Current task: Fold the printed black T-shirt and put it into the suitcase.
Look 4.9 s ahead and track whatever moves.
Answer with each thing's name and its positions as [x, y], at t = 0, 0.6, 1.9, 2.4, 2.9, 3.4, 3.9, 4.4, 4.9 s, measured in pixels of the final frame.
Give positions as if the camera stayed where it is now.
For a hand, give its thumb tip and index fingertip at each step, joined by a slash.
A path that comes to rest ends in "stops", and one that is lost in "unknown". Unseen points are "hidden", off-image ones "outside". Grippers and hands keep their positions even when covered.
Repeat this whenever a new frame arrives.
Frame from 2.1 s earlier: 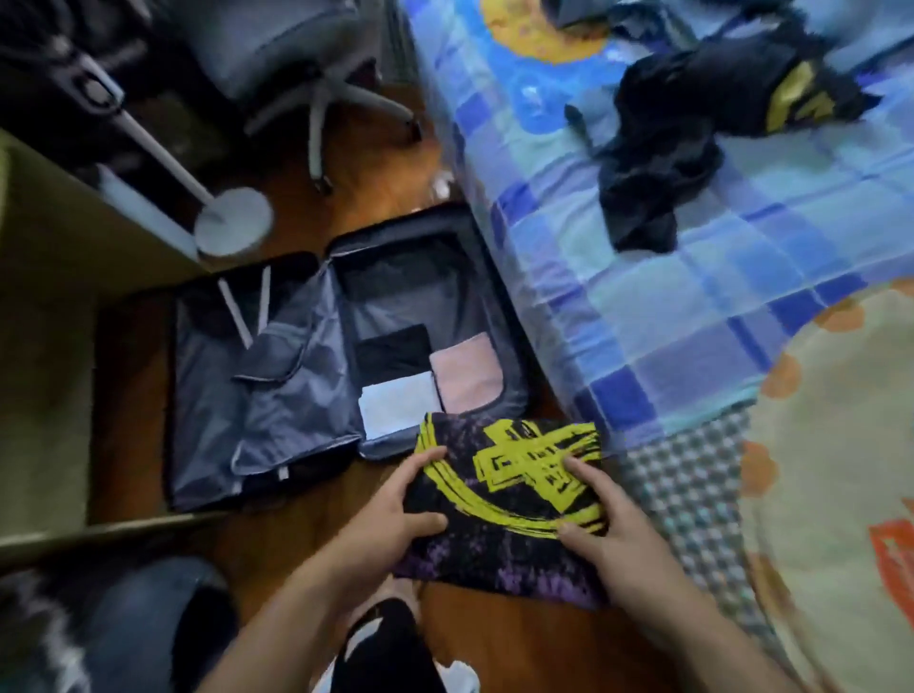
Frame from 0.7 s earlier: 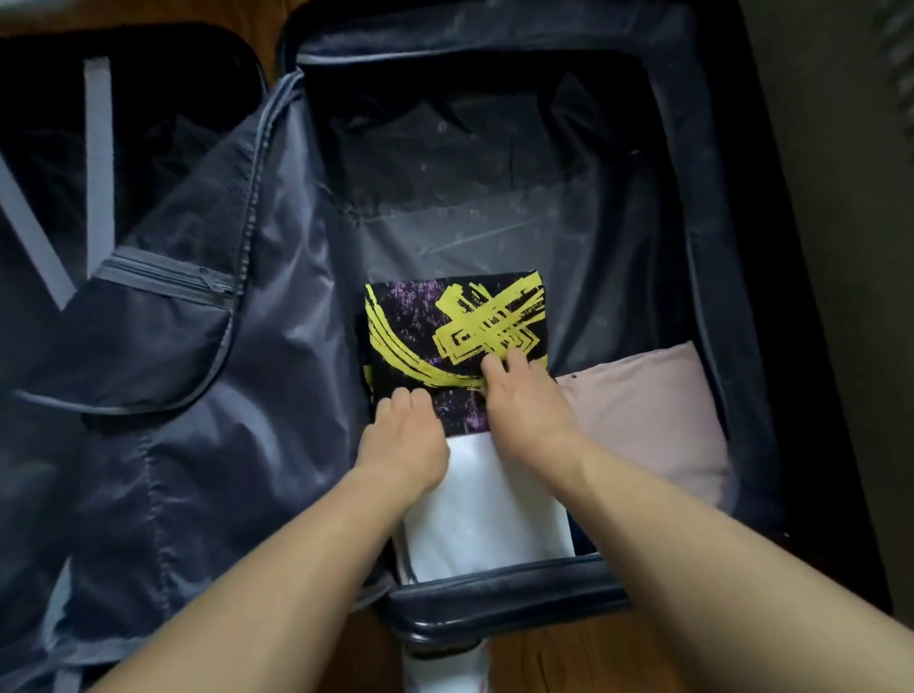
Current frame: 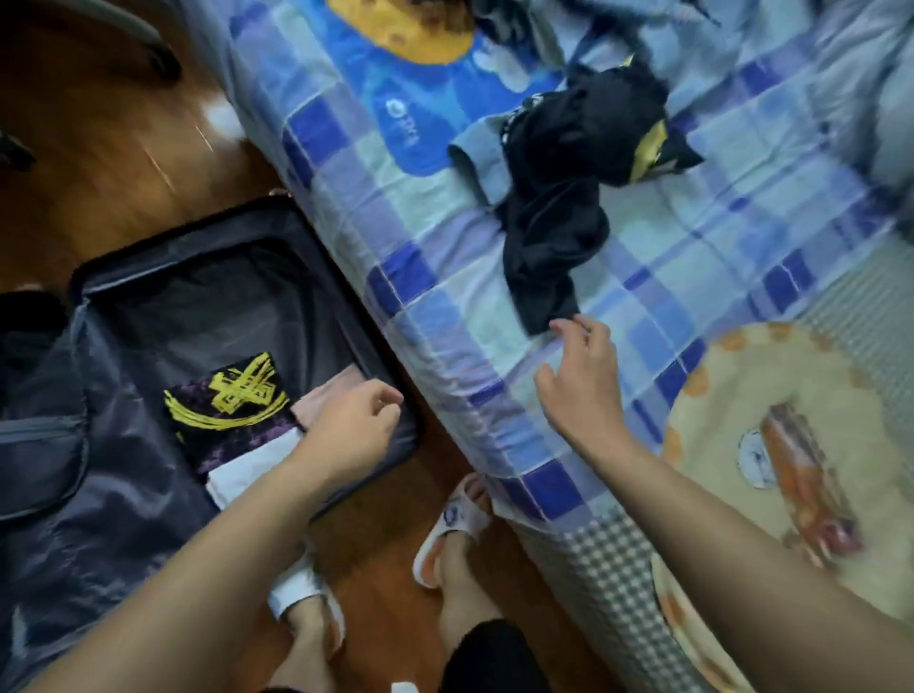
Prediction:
black T-shirt with yellow GENUINE lettering: [578, 164] [768, 339] hidden outside outside outside outside outside outside
left hand: [391, 406]/[404, 403] [666, 460]/[662, 429] unknown
right hand: [548, 365]/[556, 323] [879, 498]/[885, 539] unknown

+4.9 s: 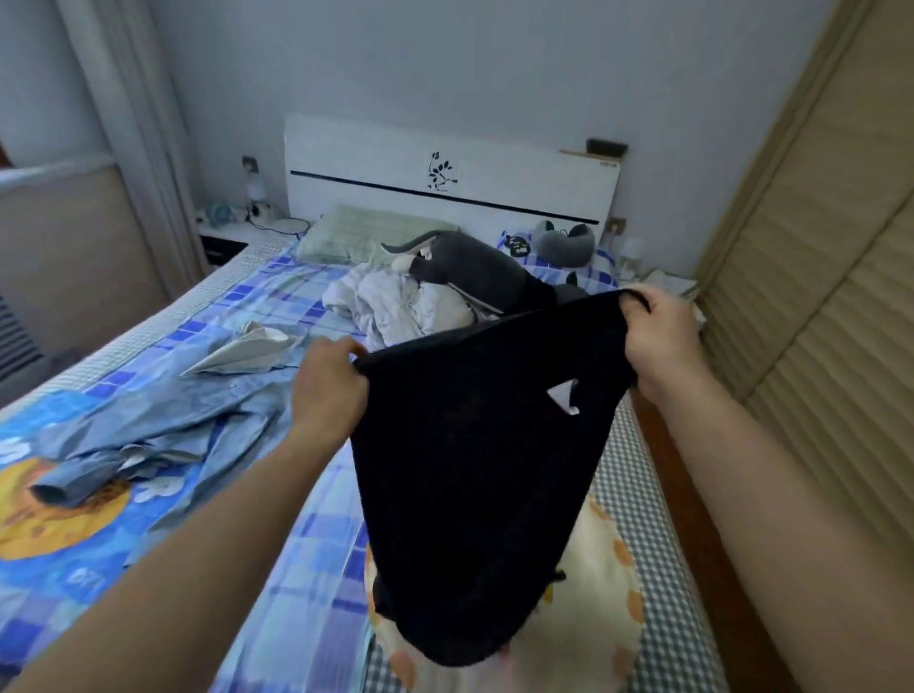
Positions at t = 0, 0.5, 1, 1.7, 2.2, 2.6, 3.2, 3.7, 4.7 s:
black T-shirt with yellow GENUINE lettering: [471, 479] [470, 411] [441, 581] [416, 582] [411, 585] [397, 599] [431, 531] [557, 180] [401, 511]
left hand: [353, 375]/[369, 361] [260, 417]/[250, 415] [268, 663]/[273, 626] outside [164, 680]/[177, 673] outside/[119, 685] [261, 433]/[255, 439] [292, 77]/[285, 42] outside
right hand: [621, 293]/[601, 293] [777, 450]/[760, 437] [659, 682]/[652, 677] outside/[672, 677] outside/[654, 685] outside [638, 544]/[641, 543] outside outside

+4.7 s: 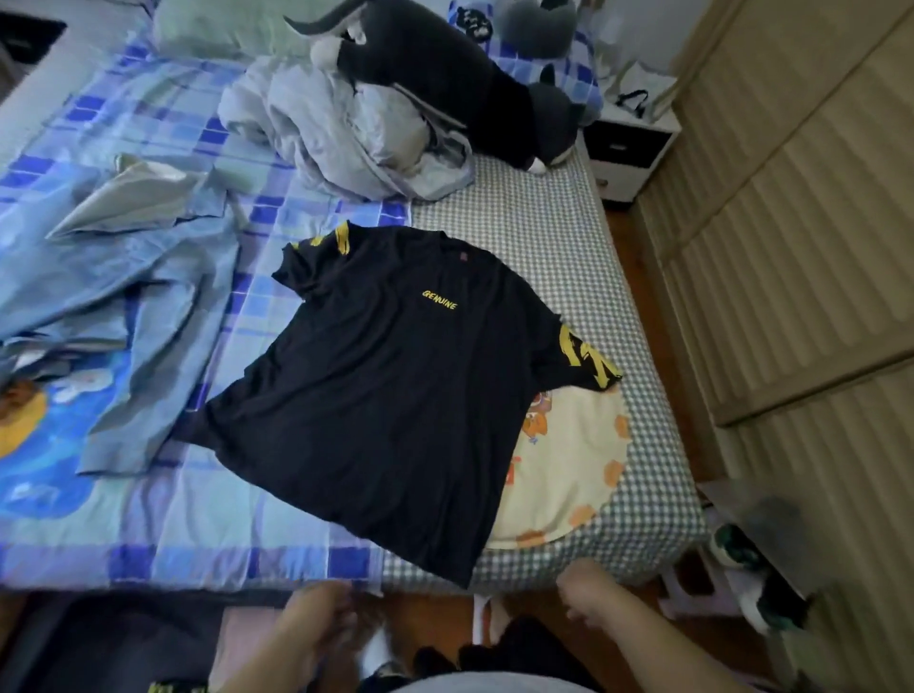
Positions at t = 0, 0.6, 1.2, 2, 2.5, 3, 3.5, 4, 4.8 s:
black T-shirt with yellow GENUINE lettering: [400, 386] [412, 381] [419, 381] [433, 387] [457, 414] [442, 385] [415, 386] [427, 387] [489, 409]
left hand: [344, 600]/[350, 603] [509, 569]/[518, 572] [505, 564]/[509, 566] [475, 596]/[477, 599] [504, 638]/[502, 649] [430, 592]/[416, 581] [411, 536]/[419, 535] [395, 571]/[385, 590] [536, 386]/[506, 367]
right hand: [566, 585]/[559, 595] [607, 400]/[600, 387] [603, 395]/[601, 395] [640, 363]/[635, 364] [671, 385]/[670, 392] [576, 280]/[568, 283] [533, 349]/[529, 352] [546, 321]/[545, 319] [627, 363]/[625, 361]

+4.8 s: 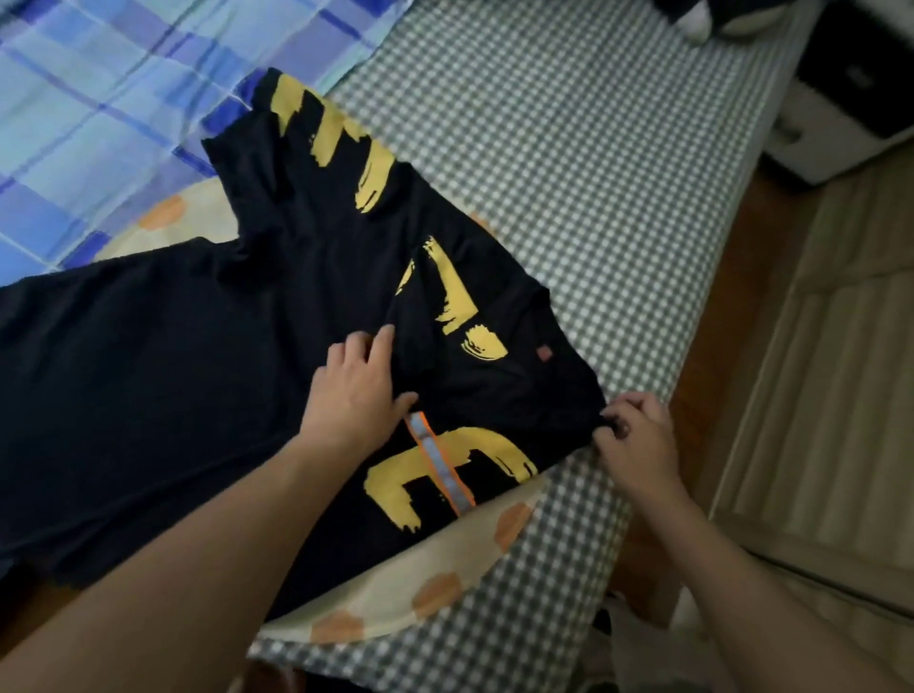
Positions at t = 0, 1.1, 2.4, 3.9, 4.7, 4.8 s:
black T-shirt with yellow GENUINE lettering: [286, 386] [273, 399] [275, 405] [269, 386] [249, 383] [249, 383]
left hand: [409, 388]/[381, 329] [316, 310]/[320, 280] [301, 326]/[280, 307] [310, 409]/[312, 407] [424, 469]/[422, 417] [389, 467]/[383, 415]
right hand: [603, 429]/[601, 426] [440, 268]/[437, 269] [443, 296]/[450, 263] [479, 317]/[476, 321] [438, 364]/[446, 317] [428, 367]/[441, 322]

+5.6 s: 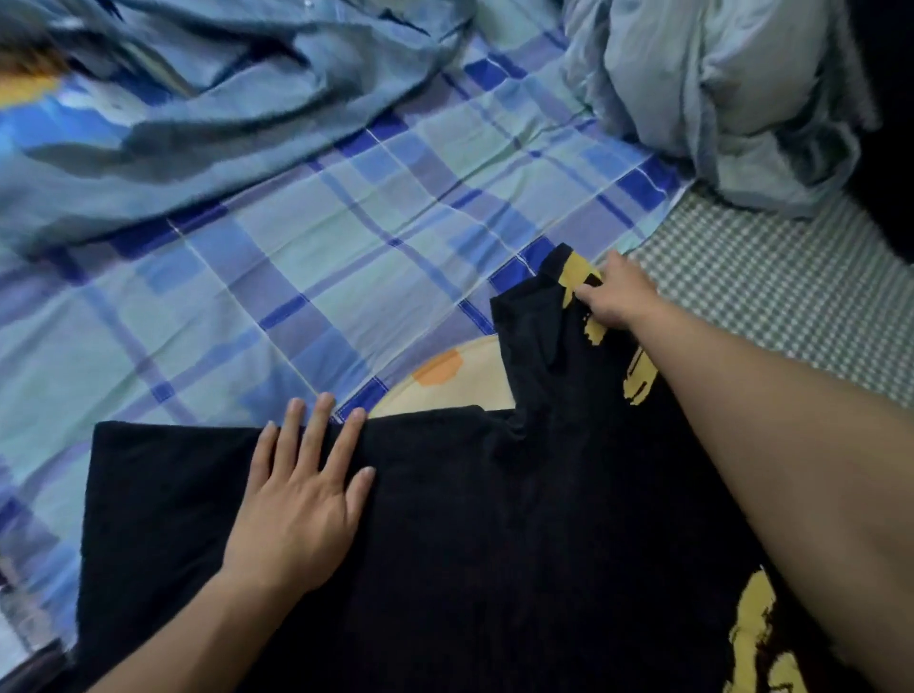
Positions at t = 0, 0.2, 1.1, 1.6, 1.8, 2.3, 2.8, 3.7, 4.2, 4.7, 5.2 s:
black T-shirt with yellow GENUINE lettering: [457, 572] [459, 567] [500, 655] outside outside outside outside [470, 568] [316, 603] [346, 541] [416, 541]
left hand: [362, 467]/[345, 414] [367, 466]/[347, 415] [225, 495]/[228, 473] outside outside outside outside [126, 488]/[87, 527] [113, 512]/[67, 515] [84, 477]/[52, 472] [307, 628]/[347, 595]
right hand: [578, 287]/[607, 259] [582, 277]/[580, 278] [671, 667]/[638, 573] outside outside outside [599, 688]/[553, 609] [360, 642]/[393, 571] [139, 401]/[92, 435] [208, 313]/[216, 305] outside/[571, 677]

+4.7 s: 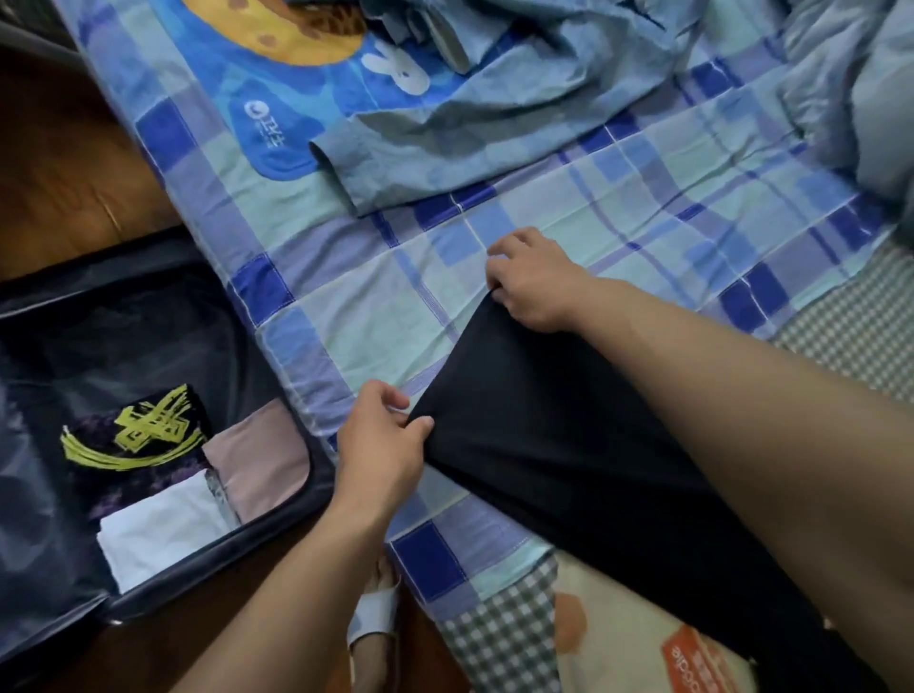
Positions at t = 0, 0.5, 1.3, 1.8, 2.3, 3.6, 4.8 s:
black T-shirt with yellow GENUINE lettering: [657, 507] [701, 517] [787, 582] [799, 590] [819, 605] [782, 579] [743, 552]
left hand: [425, 413]/[407, 405] [617, 564]/[635, 545] [734, 689]/[732, 641] outside outside outside [808, 639]/[799, 569]
right hand: [497, 290]/[493, 282] outside/[780, 640] outside outside outside outside [875, 566]/[880, 551]

